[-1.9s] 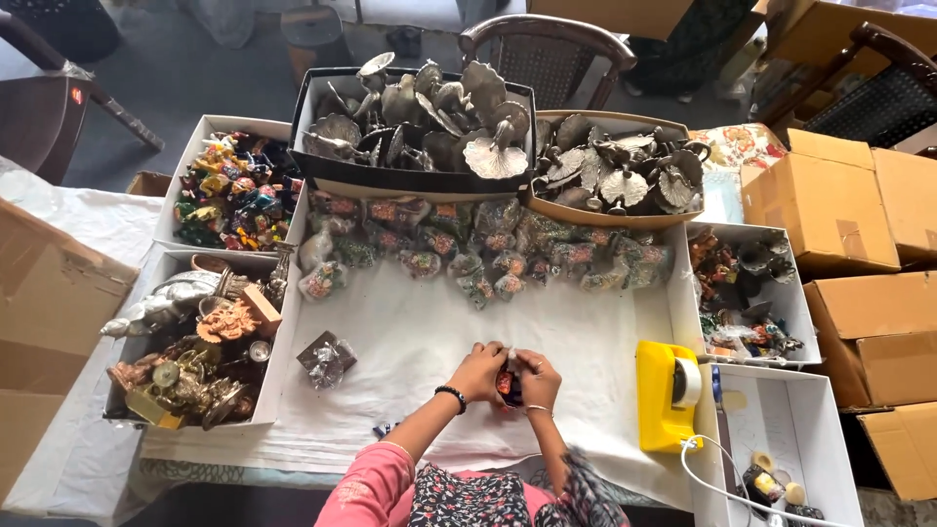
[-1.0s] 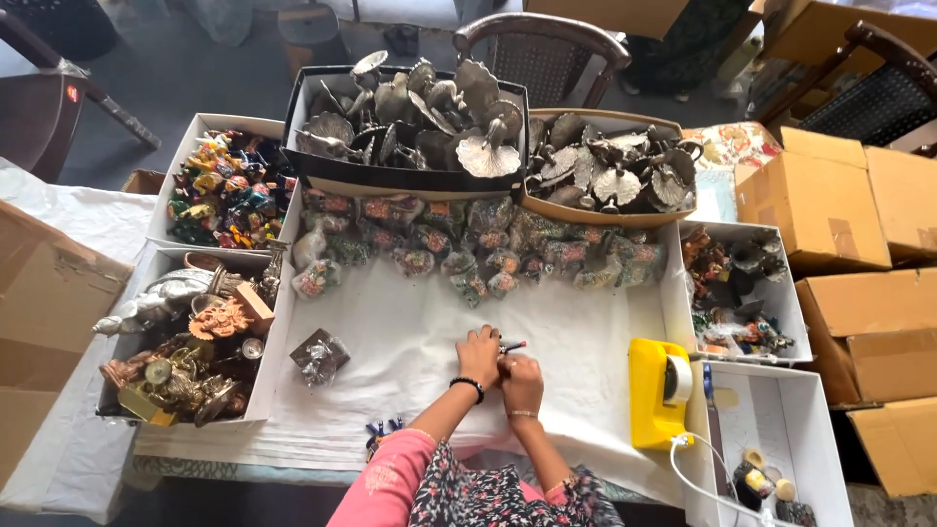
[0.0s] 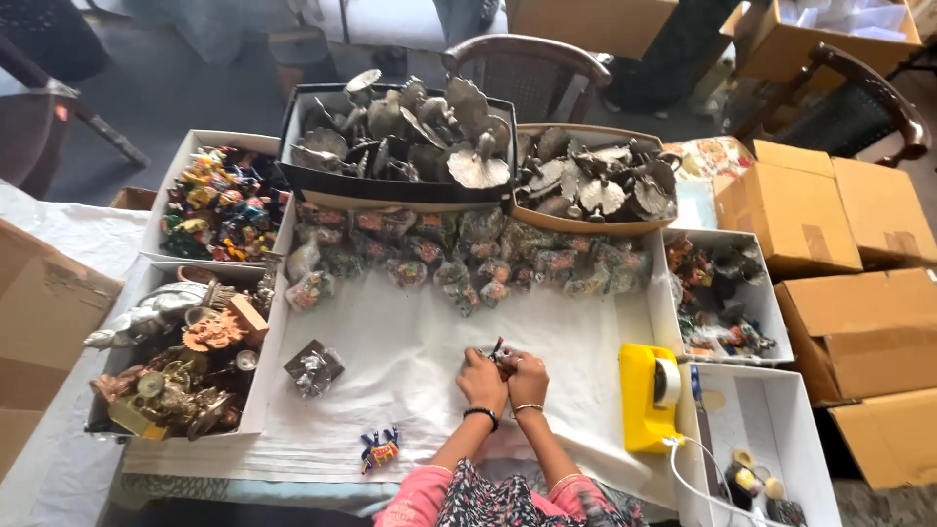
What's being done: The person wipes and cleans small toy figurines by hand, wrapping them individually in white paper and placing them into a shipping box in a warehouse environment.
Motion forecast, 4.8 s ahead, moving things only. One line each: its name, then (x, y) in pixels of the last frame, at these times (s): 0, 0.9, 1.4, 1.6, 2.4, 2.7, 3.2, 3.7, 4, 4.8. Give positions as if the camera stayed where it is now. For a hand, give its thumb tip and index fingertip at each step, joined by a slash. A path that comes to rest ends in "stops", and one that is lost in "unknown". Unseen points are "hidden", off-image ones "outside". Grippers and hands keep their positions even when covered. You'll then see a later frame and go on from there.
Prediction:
white wiping cloth: (505, 353) hidden hidden (517, 335) (499, 356) hidden hidden hidden (522, 334) hidden
left hand: (505, 377)/(480, 360) (493, 364)/(477, 346) (498, 371)/(475, 343) (491, 372)/(476, 340) (491, 385)/(486, 362) (486, 382)/(484, 366) (481, 373)/(478, 360) (495, 381)/(481, 355) (490, 379)/(485, 365) (483, 366)/(484, 369)
right hand: (512, 366)/(504, 358) (514, 349)/(510, 341) (512, 340)/(511, 337) (522, 323)/(522, 320) (502, 349)/(502, 346) (508, 367)/(503, 362) (490, 357)/(488, 347) (512, 344)/(506, 333) (529, 342)/(524, 336) (496, 364)/(495, 351)

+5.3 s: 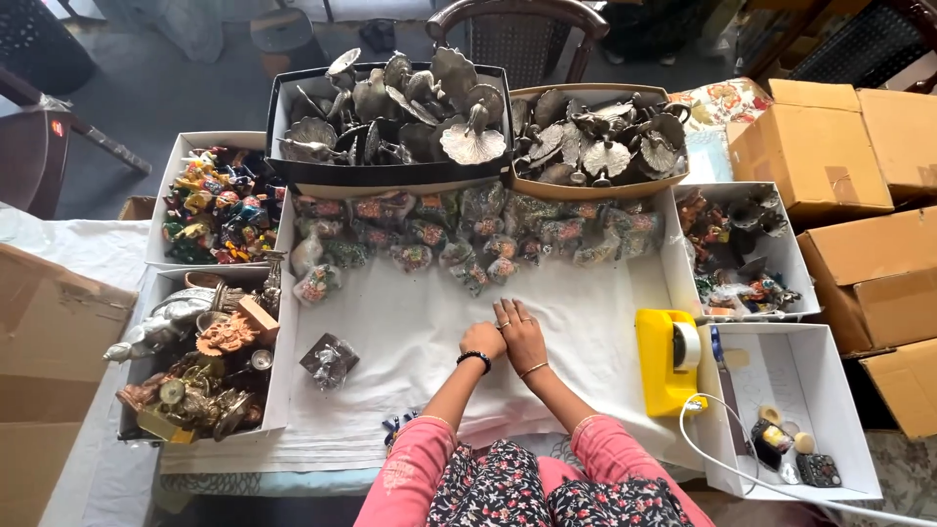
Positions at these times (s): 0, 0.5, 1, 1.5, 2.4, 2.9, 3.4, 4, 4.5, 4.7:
dark blue and orange animal figurine: hidden hidden hidden (503, 352) (486, 382) (450, 391) (471, 398) (498, 386) (516, 378) (523, 375)
white wiping cloth: hidden (507, 311) hidden hidden (531, 363) (499, 355) (457, 346) hidden hidden hidden
left hand: (497, 334)/(492, 334) (497, 337)/(490, 336) (496, 344)/(493, 345) (494, 356)/(495, 343) (472, 360)/(483, 358) (453, 385)/(439, 366) (475, 381)/(474, 351) (490, 419)/(473, 374) (506, 399)/(507, 365) (514, 402)/(508, 373)
right hand: (502, 326)/(495, 302) (524, 334)/(512, 313) (507, 326)/(499, 323) (502, 375)/(490, 339) (514, 354)/(508, 354) (514, 399)/(514, 377) (470, 389)/(457, 361) (462, 354)/(467, 374) (528, 342)/(532, 359) (527, 339)/(534, 358)

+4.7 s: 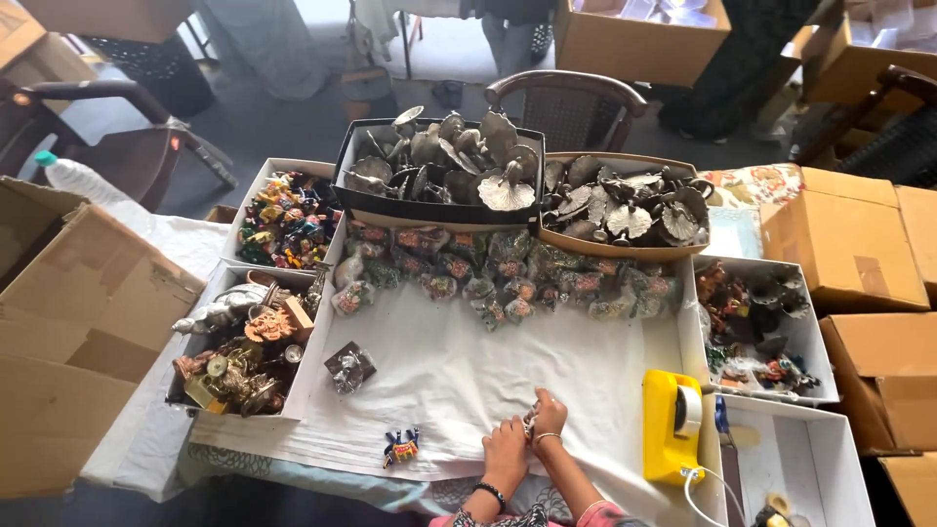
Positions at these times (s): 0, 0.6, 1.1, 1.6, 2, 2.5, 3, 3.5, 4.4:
dark blue and orange animal figurine: (530, 420) (505, 423) (483, 425) (477, 430) (478, 417) (468, 387) (458, 356) (480, 377) (459, 393)
white wiping cloth: hidden hidden outside (513, 424) (497, 381) (483, 348) (505, 384) (491, 350) (503, 354)
left hand: (518, 446)/(515, 416) (513, 470)/(524, 458) (488, 430)/(494, 421) (481, 427)/(483, 422) (474, 396)/(486, 413) (475, 359)/(506, 352) (430, 343)/(455, 336) (458, 370)/(481, 365) (431, 360)/(458, 348)
right hand: (538, 385)/(542, 404) (508, 424)/(515, 432) (556, 469)/(530, 491) (617, 420)/(597, 414) (585, 466)/(583, 443) (468, 355)/(490, 335) (509, 374)/(504, 378) (479, 353)/(477, 353) (501, 357)/(509, 344)

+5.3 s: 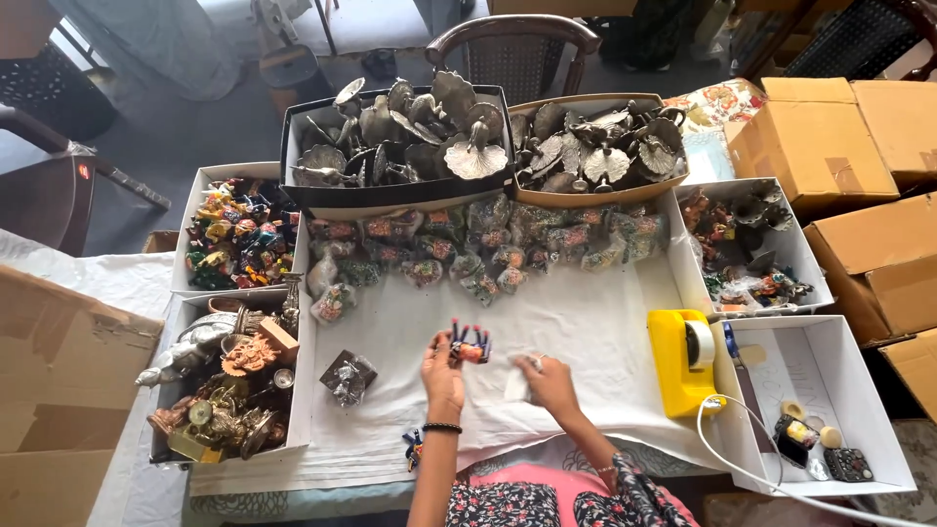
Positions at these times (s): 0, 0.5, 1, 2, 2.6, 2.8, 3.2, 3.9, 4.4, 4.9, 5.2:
dark blue and orange animal figurine: (467, 347) (474, 371) (501, 369) (486, 367) (493, 376) (505, 385) (485, 361) (496, 373) (489, 354) (503, 365) (492, 360)
white wiping cloth: (517, 385) (487, 361) (499, 366) (519, 374) (496, 364) (505, 355) (525, 335) (494, 362) (492, 364) (507, 363) (496, 362)
left hand: (442, 337)/(443, 331) (461, 347)/(479, 350) (474, 337)/(492, 337) (461, 356)/(470, 353) (473, 354)/(483, 364) (491, 349)/(491, 366) (452, 350)/(474, 367) (478, 356)/(487, 372) (471, 355)/(480, 361) (485, 361)/(488, 370) (467, 358)/(477, 368)
right hand: (516, 359)/(521, 364) (485, 375)/(484, 350) (521, 338)/(523, 365) (506, 382)/(528, 375) (488, 393)/(505, 385) (509, 352)/(519, 379) (520, 356)/(533, 322) (500, 377)/(496, 353) (490, 372)/(490, 338) (497, 384)/(510, 348) (501, 385)/(496, 350)

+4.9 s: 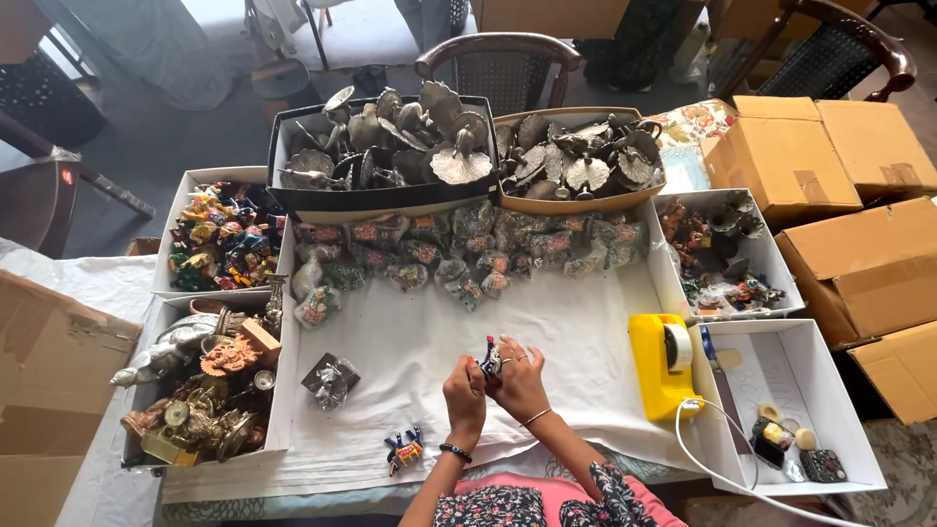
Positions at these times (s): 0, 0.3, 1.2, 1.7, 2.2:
dark blue and orange animal figurine: (489, 363) (479, 359) (427, 346) (388, 315) (394, 325)
white wiping cloth: (493, 362) (482, 360) (483, 407) stops
left hand: (471, 358)/(474, 367) (454, 356)/(464, 367) (412, 361)/(428, 360) (395, 320)/(391, 315) (391, 343)/(398, 327)
right hand: (483, 381)/(496, 346) (487, 382)/(483, 348) (488, 412)/(471, 401) (492, 435)/(472, 414) (494, 436)/(475, 414)

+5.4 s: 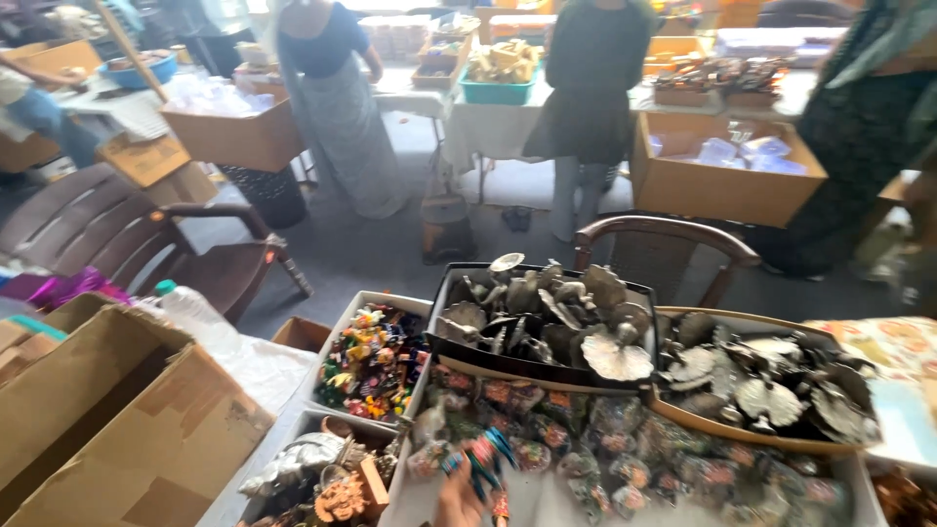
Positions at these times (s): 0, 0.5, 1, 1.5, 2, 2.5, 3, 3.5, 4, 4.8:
teal and orange animal figurine: (482, 455) (517, 507) outside outside outside outside outside outside outside outside
left hand: (463, 456)/(473, 442) outside unknown

